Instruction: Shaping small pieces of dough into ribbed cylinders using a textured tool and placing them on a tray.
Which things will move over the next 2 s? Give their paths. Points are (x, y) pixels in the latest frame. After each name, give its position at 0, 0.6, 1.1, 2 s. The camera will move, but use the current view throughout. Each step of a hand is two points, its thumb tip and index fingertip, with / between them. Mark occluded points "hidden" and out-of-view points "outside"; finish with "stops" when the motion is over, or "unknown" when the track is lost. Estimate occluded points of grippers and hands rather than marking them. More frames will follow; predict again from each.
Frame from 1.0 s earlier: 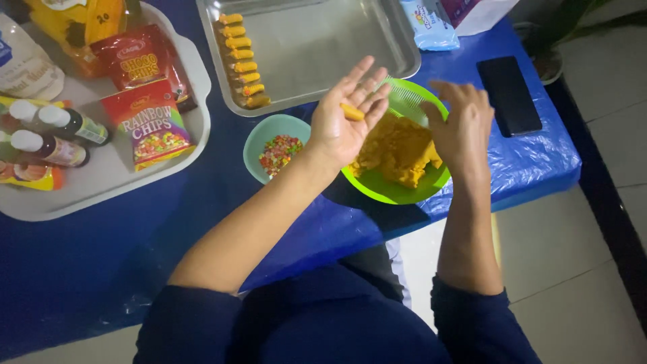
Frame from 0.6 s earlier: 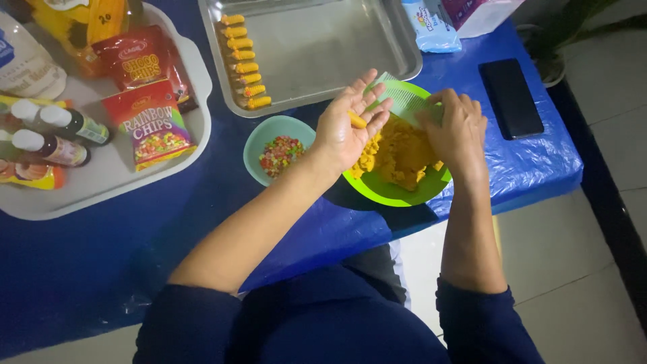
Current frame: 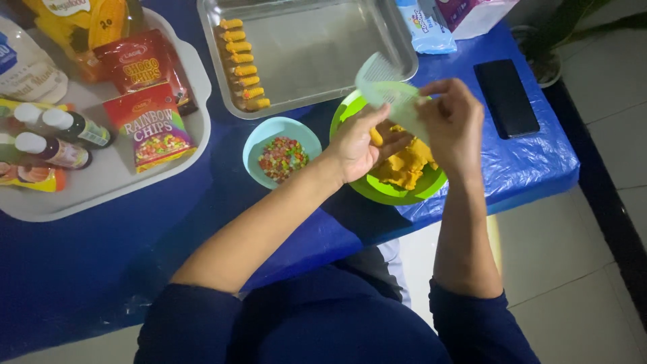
small orange dough piece: (375, 136) (369, 125) hidden hidden
pale green plastic comb: (400, 103) (396, 102) (380, 99) (387, 110)
left hand: (384, 102)/(392, 106) (370, 83)/(398, 79) (378, 98)/(387, 94) (376, 106)/(392, 101)
right hand: (424, 101)/(422, 91) (374, 130)/(379, 126) (390, 101)/(391, 94) (375, 65)/(386, 13)

